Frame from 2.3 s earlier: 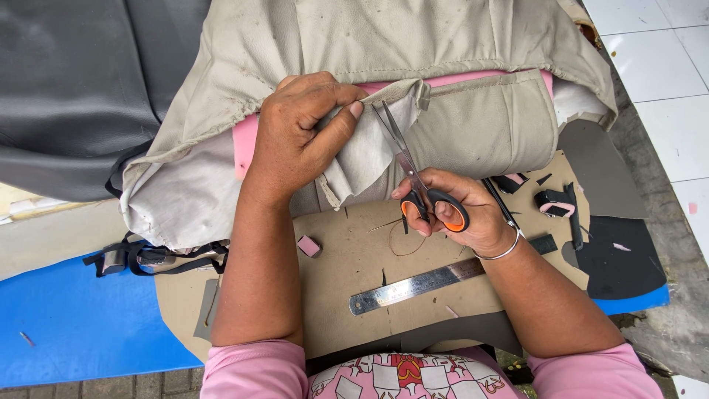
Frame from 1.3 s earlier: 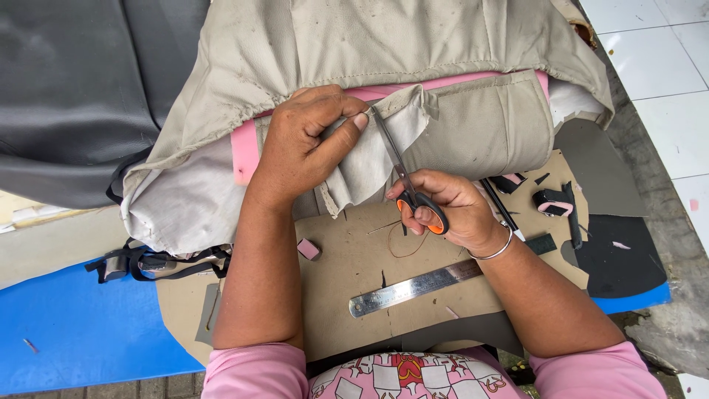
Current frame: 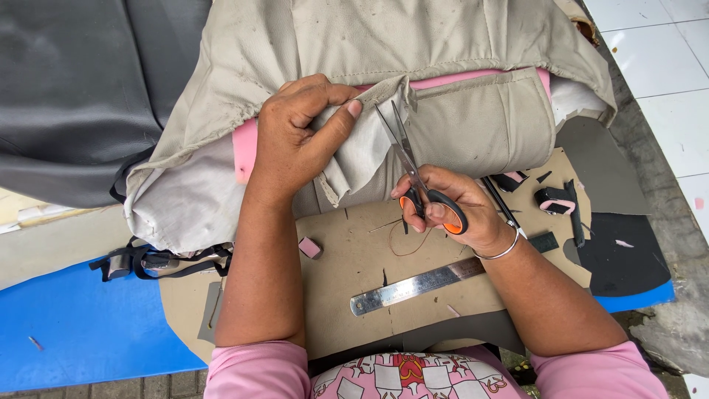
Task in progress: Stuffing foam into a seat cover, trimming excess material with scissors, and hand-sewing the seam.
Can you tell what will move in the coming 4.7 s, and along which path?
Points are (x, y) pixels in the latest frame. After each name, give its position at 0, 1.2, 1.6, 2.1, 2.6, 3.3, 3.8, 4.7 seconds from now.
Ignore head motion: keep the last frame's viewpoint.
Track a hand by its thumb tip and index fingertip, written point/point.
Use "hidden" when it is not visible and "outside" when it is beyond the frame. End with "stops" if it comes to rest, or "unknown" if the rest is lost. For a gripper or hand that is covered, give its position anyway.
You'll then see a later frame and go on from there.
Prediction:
beige seat cover fabric flap: (366, 135) (367, 136) (365, 139) (364, 139) (365, 139) (372, 139) (383, 157) (380, 129)
left hand: (358, 105)/(362, 100) (363, 106)/(367, 99) (364, 108)/(366, 103) (362, 108)/(365, 103) (364, 105)/(366, 100) (370, 107)/(372, 104) (389, 129)/(389, 128) (365, 107)/(370, 99)
right hand: (426, 209)/(397, 191) (431, 202)/(397, 191) (430, 201)/(397, 192) (429, 201)/(397, 191) (424, 199)/(392, 192) stops

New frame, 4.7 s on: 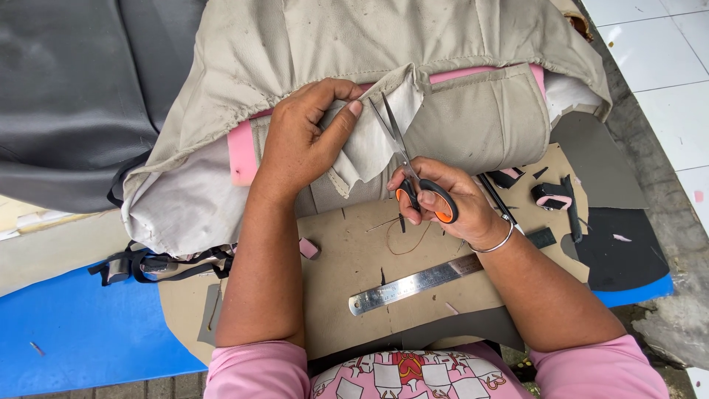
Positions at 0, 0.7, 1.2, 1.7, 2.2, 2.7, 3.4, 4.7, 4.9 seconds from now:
scissors with black and orange handles: (408, 167) (411, 169) (411, 168) (409, 169) (406, 172) (419, 162) (405, 169) (411, 164) (415, 152)
beige seat cover fabric flap: (372, 129) (373, 132) (372, 129) (368, 134) (370, 135) (380, 138) (371, 130) (373, 126) (366, 110)
left hand: (357, 107)/(362, 99) (356, 109)/(364, 106) (355, 103)/(361, 101) (353, 107)/(359, 104) (354, 111)/(361, 111) (362, 116)/(376, 110) (351, 112)/(354, 69) (354, 110)/(337, 63) (356, 108)/(345, 73)
right hand: (418, 195)/(392, 184) (422, 194)/(395, 184) (423, 194)/(396, 186) (423, 194)/(395, 187) (416, 195)/(392, 185) (428, 191)/(402, 176) (418, 193)/(394, 189) (422, 190)/(399, 186) (420, 184)/(400, 169)

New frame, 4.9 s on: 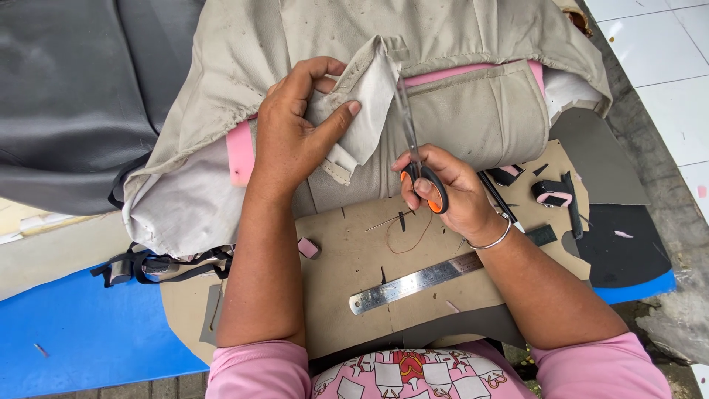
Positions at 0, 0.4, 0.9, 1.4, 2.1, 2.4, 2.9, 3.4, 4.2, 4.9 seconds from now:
scissors with black and orange handles: (413, 151) (463, 110) (431, 61) (433, 68) (413, 97) (452, 101) stops
beige seat cover fabric flap: (363, 109) (404, 141) (381, 123) (383, 125) (361, 110) (374, 118) (385, 124) (392, 125) (387, 140) (392, 136)
left hand: (353, 107)/(341, 72) (401, 124)/(396, 120) (349, 86)/(357, 101) (369, 98)/(358, 83) (331, 80)/(318, 74) (350, 91)/(339, 84) (359, 98)/(350, 90) (368, 100)/(361, 94) (381, 104)/(380, 93) (379, 104)/(380, 103)
right hand: (418, 183)/(398, 167) (427, 128)/(452, 86) (401, 98)/(439, 40) (401, 103)/(426, 45) (418, 127)/(426, 75) (405, 90)/(436, 75) (463, 65)/(469, 73) (416, 92)/(422, 78) (407, 101)/(403, 91) (441, 83)/(437, 88)

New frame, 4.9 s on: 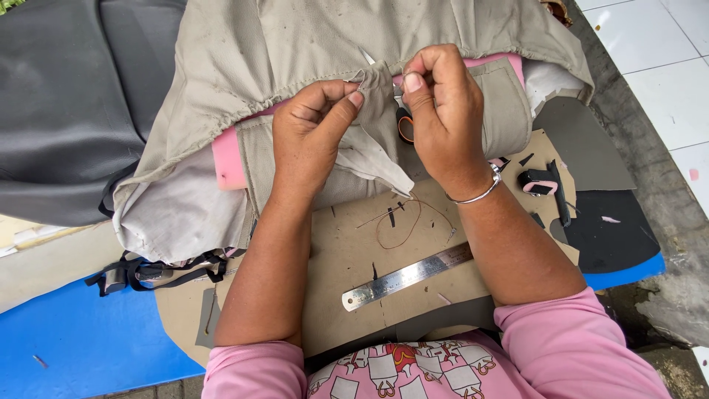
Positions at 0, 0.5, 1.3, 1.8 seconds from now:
beige seat cover fabric flap: (372, 129) (381, 107) (355, 107) (352, 108)
left hand: (357, 97)/(358, 96) (332, 84)/(330, 85) (284, 67)/(277, 86) (304, 69)/(306, 80)
right hand: (415, 73)/(412, 79) (508, 22)/(503, 27) (495, 18)/(499, 28) (388, 97)/(390, 64)

